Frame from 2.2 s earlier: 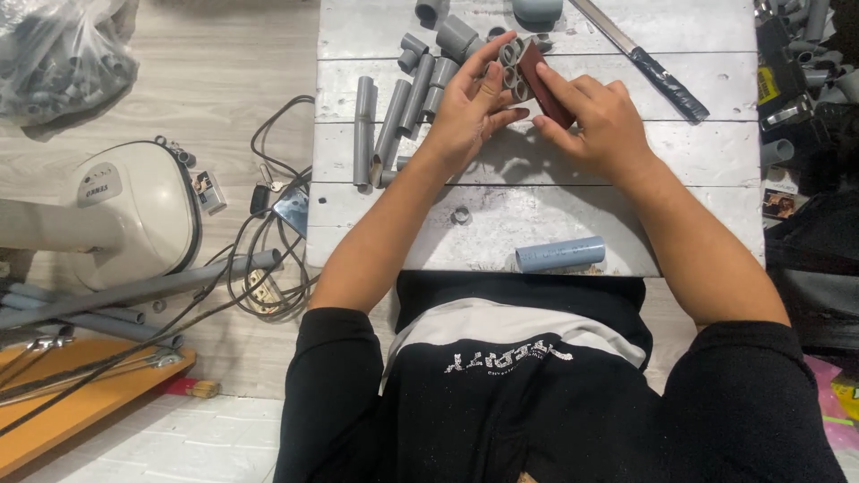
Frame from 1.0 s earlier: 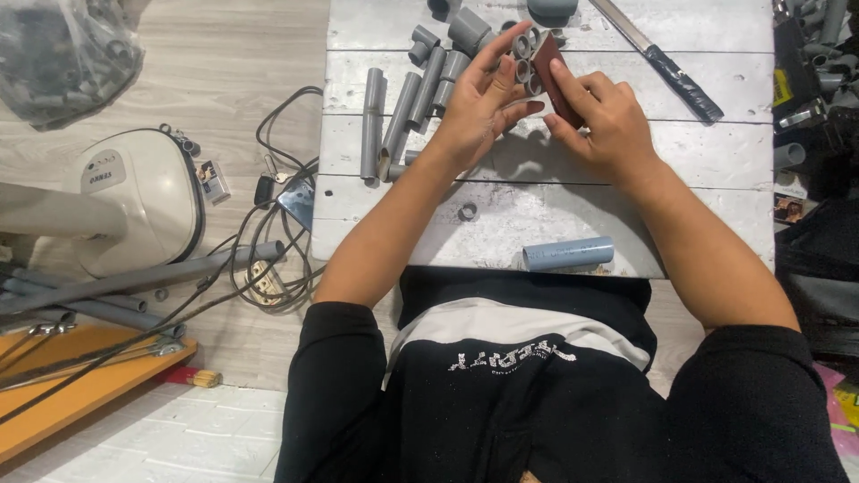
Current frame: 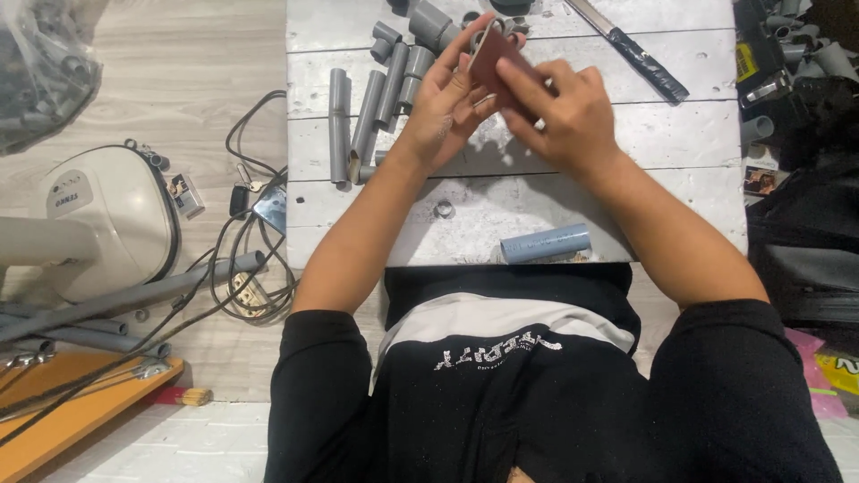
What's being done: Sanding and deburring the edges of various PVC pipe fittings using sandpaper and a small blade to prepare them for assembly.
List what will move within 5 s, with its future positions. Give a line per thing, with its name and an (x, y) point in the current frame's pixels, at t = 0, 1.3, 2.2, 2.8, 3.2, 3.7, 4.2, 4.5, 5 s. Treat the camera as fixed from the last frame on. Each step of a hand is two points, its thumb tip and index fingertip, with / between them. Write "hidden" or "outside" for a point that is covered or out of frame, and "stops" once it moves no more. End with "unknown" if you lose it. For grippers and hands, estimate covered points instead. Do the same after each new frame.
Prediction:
reddish-brown folded sandpaper: (505, 70) (522, 59) (506, 71) (521, 47) (512, 62) (507, 62) (501, 65) (519, 47) (525, 49)
left hand: (469, 61)/(488, 17) (466, 47)/(481, 33) (467, 49)/(482, 31) (471, 54)/(480, 31) (469, 51)/(484, 30) (465, 52)/(477, 31) (465, 52)/(476, 32) (466, 52)/(478, 35) (467, 51)/(482, 38)
right hand: (501, 109)/(504, 63) (524, 96)/(527, 51) (502, 109)/(502, 65) (516, 78)/(520, 33) (509, 100)/(509, 57) (505, 99)/(504, 55) (501, 102)/(497, 59) (514, 77)/(517, 35) (520, 76)/(521, 35)

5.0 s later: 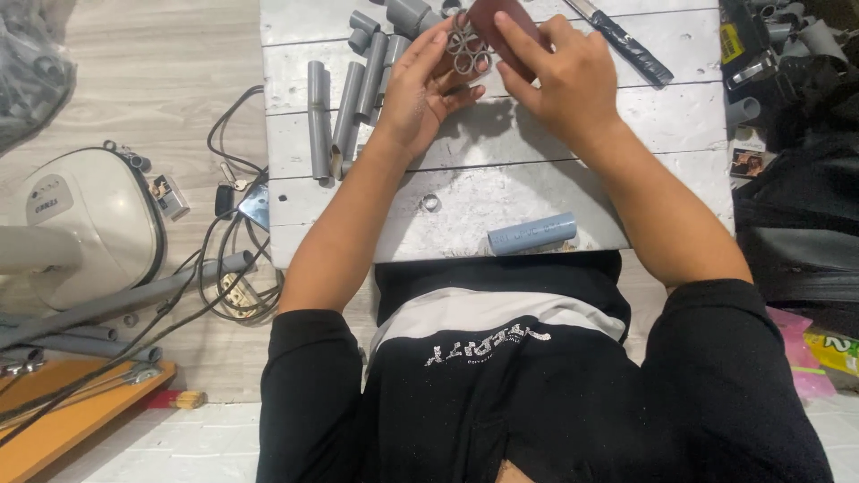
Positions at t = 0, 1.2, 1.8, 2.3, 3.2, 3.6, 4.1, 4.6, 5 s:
reddish-brown folded sandpaper: (506, 34) (504, 27) (490, 54) (493, 51) (492, 49) (496, 45) (488, 56) (492, 50) (510, 32)
right hand: (502, 62)/(501, 18) (498, 65)/(500, 21) (491, 94)/(482, 52) (494, 89)/(488, 46) (492, 86)/(485, 45) (496, 84)/(489, 44) (492, 93)/(481, 57) (492, 88)/(487, 45) (503, 66)/(503, 21)

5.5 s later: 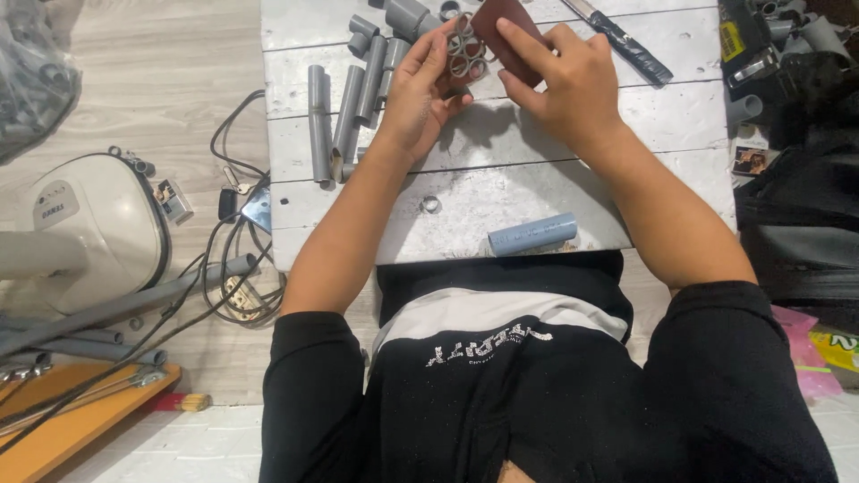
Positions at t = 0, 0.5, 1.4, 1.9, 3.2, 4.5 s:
reddish-brown folded sandpaper: (509, 38) (498, 39) (486, 69) (475, 76) (478, 86) (483, 70)
cluster of small gray PVC rings: (466, 51) (465, 57) (460, 85) (458, 78) (464, 73) (455, 76)
left hand: (443, 40)/(459, 20) (446, 42)/(460, 25) (449, 41)/(485, 33) (426, 31)/(473, 24) (434, 34)/(476, 32) (434, 34)/(467, 33)
right hand: (504, 70)/(501, 25) (494, 73)/(492, 31) (486, 103)/(485, 46) (484, 111)/(471, 66) (481, 121)/(470, 76) (485, 106)/(476, 63)

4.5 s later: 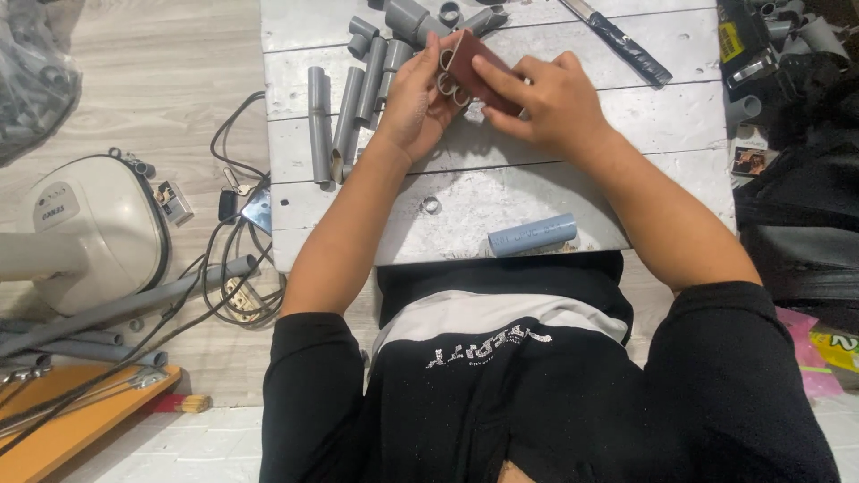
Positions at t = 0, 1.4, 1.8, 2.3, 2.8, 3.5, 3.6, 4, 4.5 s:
reddish-brown folded sandpaper: (483, 72) (474, 86) (487, 66) (479, 73) (474, 80) (474, 87) (474, 83) (482, 73) (489, 58)
right hand: (485, 107)/(476, 65) (480, 117)/(465, 77) (490, 99)/(480, 57) (484, 105)/(472, 61) (482, 113)/(470, 70) (480, 123)/(466, 79) (483, 115)/(465, 76) (487, 108)/(473, 63) (492, 94)/(482, 48)

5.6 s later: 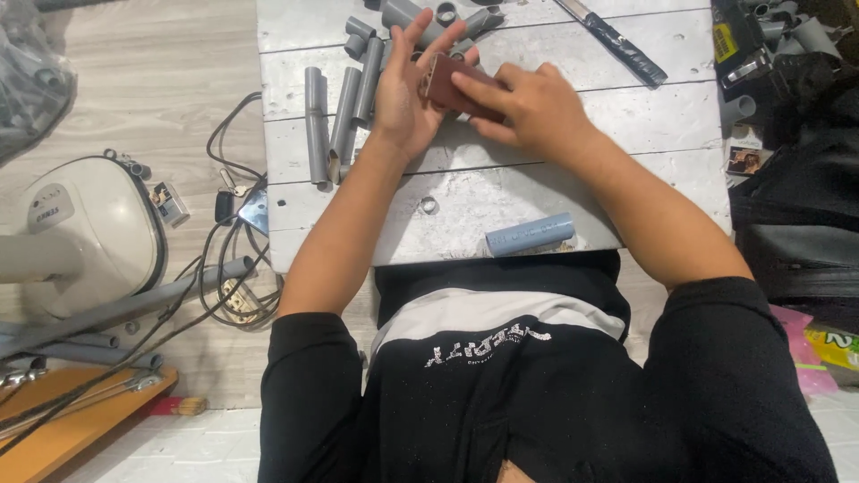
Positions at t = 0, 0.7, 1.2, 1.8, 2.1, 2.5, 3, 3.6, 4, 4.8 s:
reddish-brown folded sandpaper: (466, 89) (473, 72) (461, 99) (461, 103) (467, 94) (465, 95) (469, 87) (472, 79) (460, 102) (468, 89)
left hand: (395, 28)/(431, 11) (388, 25)/(434, 6) (390, 26)/(438, 8) (389, 26)/(437, 10) (389, 25)/(437, 9) (389, 24)/(440, 13) (389, 22)/(442, 10) (396, 20)/(448, 11) stops
right hand: (474, 123)/(456, 78) (477, 107)/(466, 62) (472, 134)/(453, 92) (475, 129)/(454, 89) (478, 126)/(457, 88) (476, 126)/(458, 87) (481, 116)/(464, 77) (483, 114)/(466, 70) (470, 128)/(453, 87) (475, 121)/(461, 78)

